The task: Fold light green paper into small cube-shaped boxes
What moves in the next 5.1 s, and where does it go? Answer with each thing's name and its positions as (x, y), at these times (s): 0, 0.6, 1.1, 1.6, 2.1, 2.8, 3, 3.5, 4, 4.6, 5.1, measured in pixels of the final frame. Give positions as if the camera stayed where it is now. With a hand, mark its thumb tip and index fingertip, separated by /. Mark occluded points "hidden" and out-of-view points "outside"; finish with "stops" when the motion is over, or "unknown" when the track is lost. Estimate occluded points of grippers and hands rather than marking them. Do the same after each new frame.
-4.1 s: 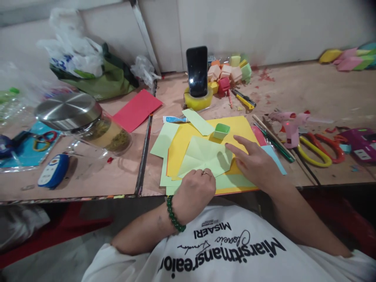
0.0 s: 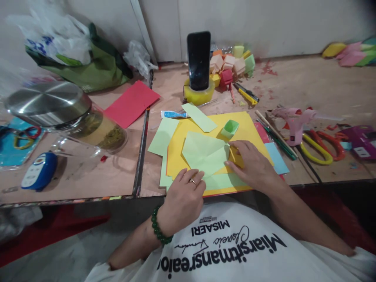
left hand: (199, 189)/(205, 185) (199, 191)/(207, 184) (199, 190)/(206, 179) (212, 180)/(205, 179) (192, 167)/(195, 174) (193, 186)/(203, 183) (193, 185)/(202, 184) (192, 185)/(204, 180) (194, 184)/(205, 179) (193, 187)/(205, 180) (195, 189)/(204, 181)
right hand: (227, 160)/(227, 146) (209, 171)/(212, 158) (230, 161)/(226, 152) (234, 160)/(229, 155) (233, 174)/(221, 166) (219, 167)/(220, 170) (213, 162)/(219, 166) (213, 162)/(218, 166) (210, 167)/(217, 161) (238, 158)/(234, 153) (221, 166)/(222, 157)

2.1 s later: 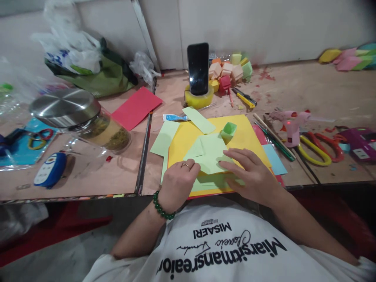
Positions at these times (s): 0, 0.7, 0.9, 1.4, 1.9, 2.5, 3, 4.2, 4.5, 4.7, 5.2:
light green origami paper: (206, 154) (207, 158) (205, 158) (205, 158) (206, 158) (208, 158) (206, 159) (198, 163) stops
left hand: (191, 166)/(195, 173) (192, 184)/(201, 182) (192, 184)/(201, 183) (191, 184)/(202, 179) (193, 183)/(204, 179) (192, 186)/(204, 180) (194, 187)/(203, 180) (190, 176)/(200, 173) (190, 184)/(202, 179) (188, 185)/(200, 180) (187, 186)/(199, 179)
right hand: (231, 173)/(219, 166) (217, 167)/(218, 170) (212, 162)/(218, 166) (212, 163)/(217, 166) (209, 168)/(216, 162) (236, 159)/(233, 154) (220, 166)/(221, 158) (217, 180)/(212, 184) (213, 179)/(207, 177) (216, 177)/(208, 177) (208, 166)/(212, 171)

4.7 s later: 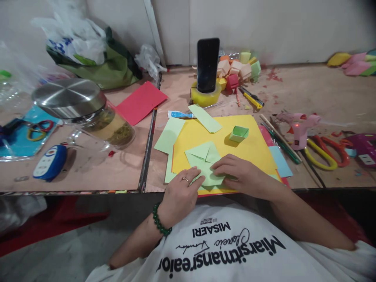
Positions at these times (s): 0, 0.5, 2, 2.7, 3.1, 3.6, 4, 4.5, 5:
left hand: (193, 183)/(206, 179) (192, 184)/(205, 178) (192, 183)/(203, 181) (195, 185)/(205, 181) (199, 184)/(208, 177) (208, 177)/(206, 174) (202, 179)/(207, 173) (208, 174)/(204, 162) (205, 168)/(200, 172)
right hand: (222, 177)/(214, 177) (213, 166)/(217, 170) (222, 165)/(222, 151) (230, 166)/(227, 159) (235, 168)/(221, 166) (232, 172)/(218, 169) (236, 171)/(223, 167) (234, 170)/(221, 162) (239, 168)/(226, 153)

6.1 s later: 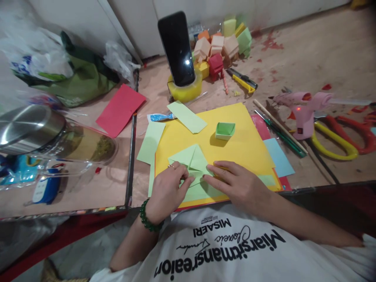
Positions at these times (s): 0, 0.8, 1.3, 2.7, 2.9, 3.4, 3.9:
left hand: (190, 175)/(185, 182) (190, 175)/(185, 183) (190, 175)/(186, 178) (180, 198)/(192, 188) (179, 199)/(192, 187) (177, 202)/(190, 193) (175, 201)/(188, 192)
right hand: (221, 180)/(205, 178) (221, 183)/(208, 178) (226, 182)/(210, 181) (212, 174)/(212, 167) (218, 175)/(212, 170) (206, 174)/(210, 163) (207, 178)/(205, 152)

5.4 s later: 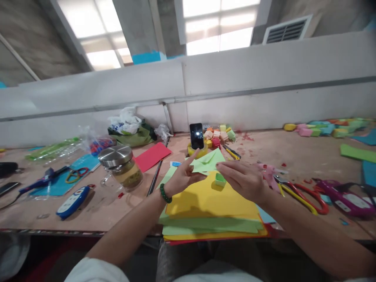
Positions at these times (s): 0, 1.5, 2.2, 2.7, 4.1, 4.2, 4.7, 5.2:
light green origami paper: (207, 162) (205, 170) (204, 169) (204, 170) (205, 174) stops
left hand: (206, 176)/(202, 151) (203, 172)/(203, 173) (202, 170)/(202, 174) (202, 171)/(201, 173) (202, 173)/(203, 175) (201, 174)/(202, 174) (201, 172)/(200, 178) (202, 175)/(200, 178)
right hand: (223, 173)/(213, 172) (208, 174)/(212, 163) (208, 172)/(210, 169) (207, 174)/(209, 170) (208, 175)/(207, 176) (209, 175)/(205, 174) (208, 176)/(204, 174) (208, 177)/(208, 166)

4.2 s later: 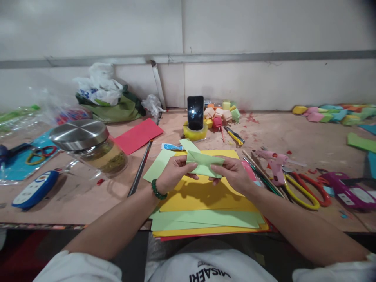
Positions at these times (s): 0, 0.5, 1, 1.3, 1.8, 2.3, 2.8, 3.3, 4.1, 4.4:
light green origami paper: (205, 164) (203, 165) (204, 162) (203, 160) (203, 159) (202, 160) (202, 163) (201, 166) (199, 164) (206, 176)
left hand: (201, 164)/(200, 163) (200, 163)/(197, 168) (201, 166)/(197, 167) (200, 164)/(197, 165) (201, 164)/(197, 165) (201, 166)/(197, 165) (200, 162)/(197, 166) (195, 160)/(196, 162) (195, 165)/(192, 157) (208, 177)/(202, 171)
right hand: (210, 166)/(204, 163) (209, 167)/(203, 163) (208, 168)/(207, 152) (206, 169)/(206, 159) (204, 169)/(206, 163) (204, 169)/(203, 164) (205, 170)/(203, 165) (212, 173)/(204, 169) (214, 178)/(205, 169) (200, 183)/(201, 185)

